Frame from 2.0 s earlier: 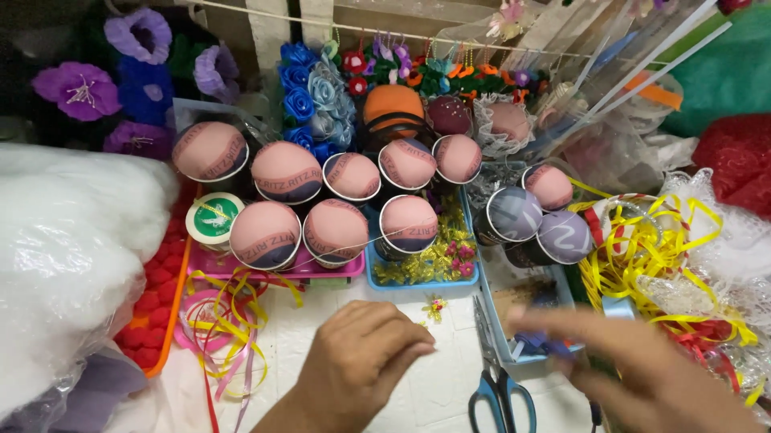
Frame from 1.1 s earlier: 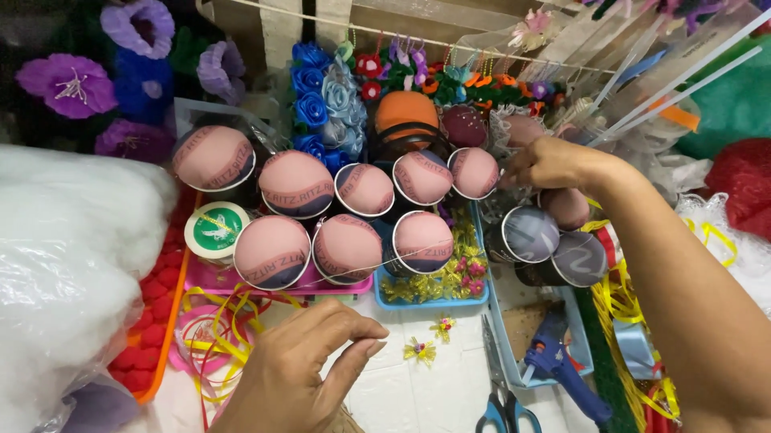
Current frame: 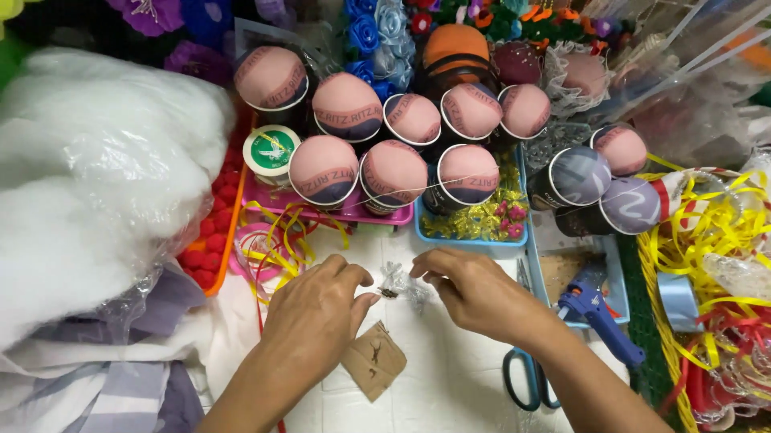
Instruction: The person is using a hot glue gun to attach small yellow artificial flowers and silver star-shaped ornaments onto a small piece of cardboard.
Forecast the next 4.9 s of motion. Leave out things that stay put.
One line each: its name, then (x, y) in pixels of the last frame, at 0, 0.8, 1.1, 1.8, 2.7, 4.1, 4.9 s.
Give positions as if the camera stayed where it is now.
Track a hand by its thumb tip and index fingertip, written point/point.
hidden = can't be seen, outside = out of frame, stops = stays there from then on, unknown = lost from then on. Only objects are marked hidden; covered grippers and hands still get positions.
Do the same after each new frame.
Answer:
silver star-shaped ribbon ornament: (416, 292) (410, 292) (410, 315) (423, 295) (436, 285) (393, 277) (395, 283)
left hand: (371, 300)/(365, 286) (385, 304)/(383, 290) (412, 315)/(412, 310) (384, 285)/(382, 277) (386, 282)/(379, 276) (387, 292)/(387, 271) (390, 280)/(388, 282)
right hand: (438, 278)/(414, 276) (424, 302)/(415, 288) (419, 317)/(416, 324) (536, 257)/(532, 231) (443, 298)/(447, 302) (411, 273)/(399, 275) (402, 277)/(404, 292)

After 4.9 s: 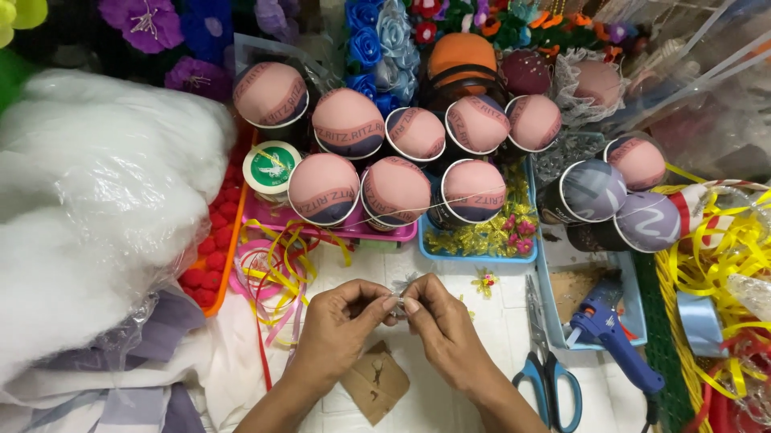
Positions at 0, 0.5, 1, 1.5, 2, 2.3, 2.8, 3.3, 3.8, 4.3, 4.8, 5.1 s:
silver star-shaped ribbon ornament: (399, 306) (395, 304) (390, 307) (391, 296) (402, 314) (402, 311) (401, 310) (395, 303) (395, 307) (402, 321) stops
left hand: (394, 301)/(393, 302) (394, 300)/(393, 304) (388, 296)/(389, 303) (382, 290)/(382, 298) (400, 309)/(397, 319) (400, 308)/(397, 316) (401, 309)/(397, 317) (387, 295)/(386, 300) (394, 301)/(392, 305) (402, 318)/(397, 323) (399, 310)/(395, 319) (398, 314)/(391, 327)
right hand: (407, 298)/(409, 312) (405, 300)/(403, 304) (393, 303)/(396, 315) (397, 304)/(401, 307) (405, 307)/(418, 320) (405, 306)/(416, 319) (406, 301)/(409, 313) (405, 303)/(405, 307) (400, 313)/(412, 328) (411, 319)/(416, 328) (405, 310)/(415, 324) (404, 312)/(412, 327)

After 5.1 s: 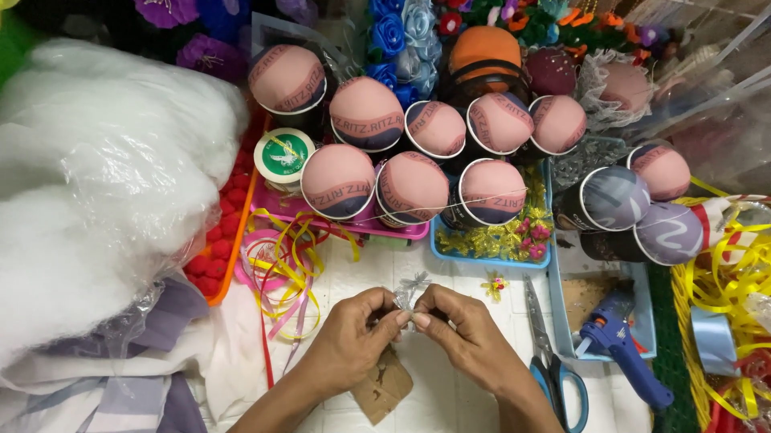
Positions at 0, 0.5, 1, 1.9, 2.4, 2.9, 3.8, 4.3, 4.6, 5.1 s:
left hand: (406, 313)/(398, 326) (408, 328)/(407, 329) (410, 319)/(404, 330) (410, 339)/(381, 349) (409, 335)/(396, 341) (412, 317)/(413, 328) (400, 315)/(409, 312) (402, 312)/(405, 315) (406, 316)/(418, 293) (408, 314)/(407, 318)
right hand: (415, 312)/(421, 328) (420, 313)/(428, 330) (416, 318)/(422, 333) (415, 322)/(398, 315) (413, 318)/(415, 329) (421, 315)/(422, 324) (417, 308)/(415, 316) (413, 314)/(427, 330) (420, 313)/(427, 331) (422, 308)/(427, 322)

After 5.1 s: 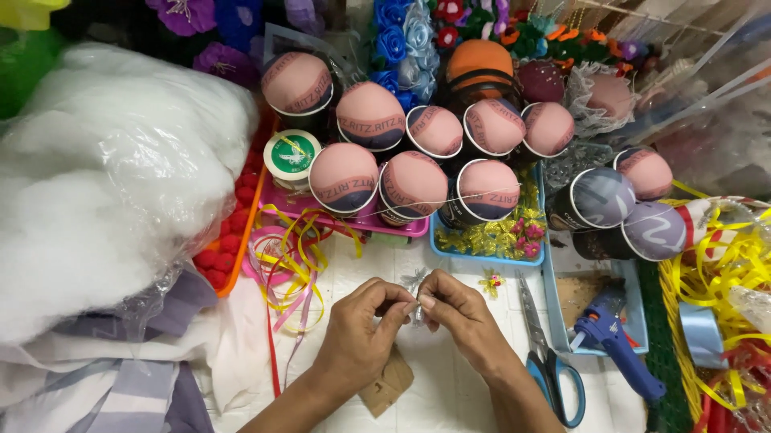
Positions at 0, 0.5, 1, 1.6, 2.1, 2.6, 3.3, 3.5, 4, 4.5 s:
silver star-shaped ribbon ornament: (416, 308) (418, 302) (417, 300) (408, 298) stops
left hand: (409, 302)/(408, 307) (403, 300)/(406, 298) (409, 305)/(413, 281) (400, 292)/(399, 297) (406, 304)/(404, 282) (396, 301)/(402, 274) (396, 297)/(405, 283) (395, 295)/(406, 283) (394, 297)/(402, 279) (402, 298)/(401, 294)
right hand: (422, 298)/(427, 312) (424, 295)/(419, 305) (415, 308)/(417, 318) (409, 291)/(412, 299) (421, 286)/(422, 301) (413, 292)/(421, 309) (414, 292)/(424, 309) (413, 290)/(426, 310) (418, 291)/(418, 305) (404, 304)/(416, 316)

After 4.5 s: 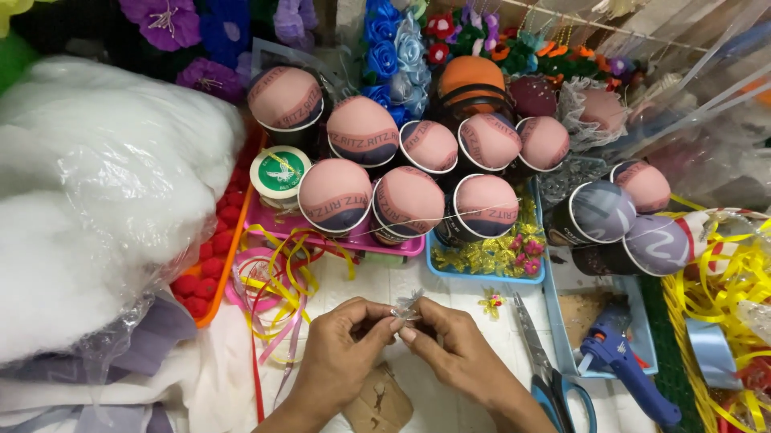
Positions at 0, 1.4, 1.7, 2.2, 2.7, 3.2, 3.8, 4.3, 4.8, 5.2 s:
silver star-shaped ribbon ornament: (404, 315) (403, 324) (403, 323) (397, 326) (400, 311) (400, 320) (404, 313) (403, 317) (404, 320) (392, 355)
left hand: (398, 322)/(397, 317) (396, 323)/(398, 330) (398, 323)/(397, 327) (393, 318)/(395, 316) (386, 310)/(389, 310) (398, 321)/(398, 322) (393, 313)/(397, 305) (392, 314)/(394, 314) (396, 320)/(402, 320) (389, 344)/(390, 348)
right hand: (401, 328)/(414, 341) (411, 320)/(414, 332) (408, 318)/(414, 332) (403, 325)/(409, 337) (420, 309)/(409, 309) (406, 323)/(411, 340) (411, 317)/(416, 328) (417, 314)/(412, 320) (411, 315)/(415, 330) (430, 302)/(417, 310)

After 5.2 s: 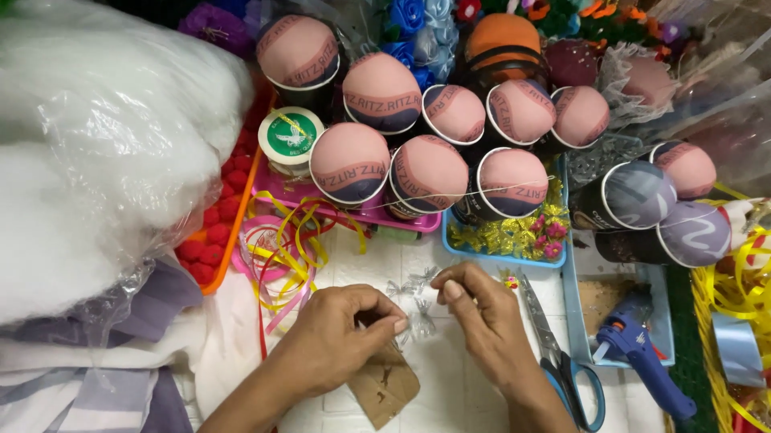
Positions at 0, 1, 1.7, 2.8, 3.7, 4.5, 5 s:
small brown cardboard piece: (383, 382) (390, 382) (410, 343) (408, 335) stops
silver star-shaped ribbon ornament: (402, 336) (390, 374) (390, 374) (414, 334) (417, 344) (414, 355) (414, 355)
left hand: (400, 325)/(401, 329) outside/(377, 355) (404, 384)/(407, 314) (403, 336)/(398, 328) (408, 344)/(409, 344) (406, 359)/(397, 357) (413, 357)/(407, 355)
right hand: (447, 285)/(431, 292) (432, 335)/(429, 293) (470, 287)/(460, 260) (439, 350)/(433, 330) (431, 349)/(431, 350) (431, 344)/(419, 343) (425, 343)/(423, 357)

